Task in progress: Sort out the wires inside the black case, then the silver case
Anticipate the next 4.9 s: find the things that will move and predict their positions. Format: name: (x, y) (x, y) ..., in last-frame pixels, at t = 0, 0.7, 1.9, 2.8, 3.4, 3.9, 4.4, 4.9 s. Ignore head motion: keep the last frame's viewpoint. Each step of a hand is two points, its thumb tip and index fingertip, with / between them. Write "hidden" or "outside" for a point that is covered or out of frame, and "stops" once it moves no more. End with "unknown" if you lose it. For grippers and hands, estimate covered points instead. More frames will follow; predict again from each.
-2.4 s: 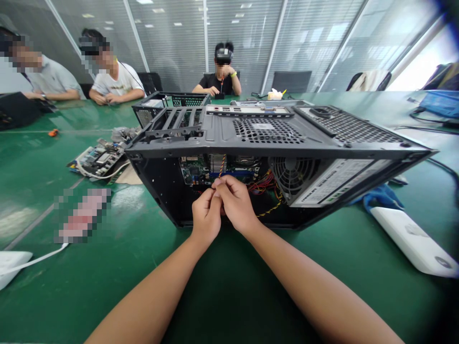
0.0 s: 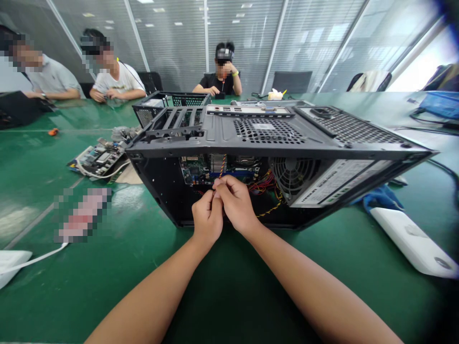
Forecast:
left hand: (218, 193)/(219, 208) (218, 195)/(216, 196) (213, 191)/(216, 203) (214, 191)/(219, 199) (215, 191)/(219, 201) stops

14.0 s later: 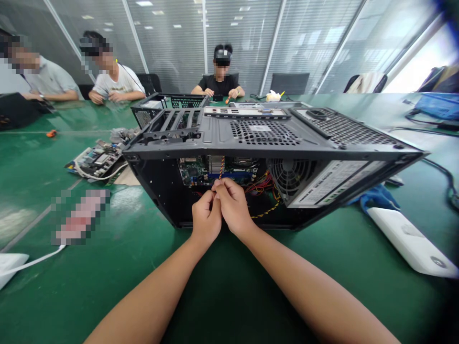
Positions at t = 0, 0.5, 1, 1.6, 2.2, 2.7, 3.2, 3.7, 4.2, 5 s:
left hand: (219, 194)/(219, 208) (220, 194)/(221, 207) (220, 194)/(220, 207) (220, 193)/(222, 205) (221, 194)/(222, 205) (221, 193)/(222, 206) (221, 193)/(223, 205) (216, 193)/(217, 202) (214, 194)/(218, 203) (220, 197)/(216, 195)

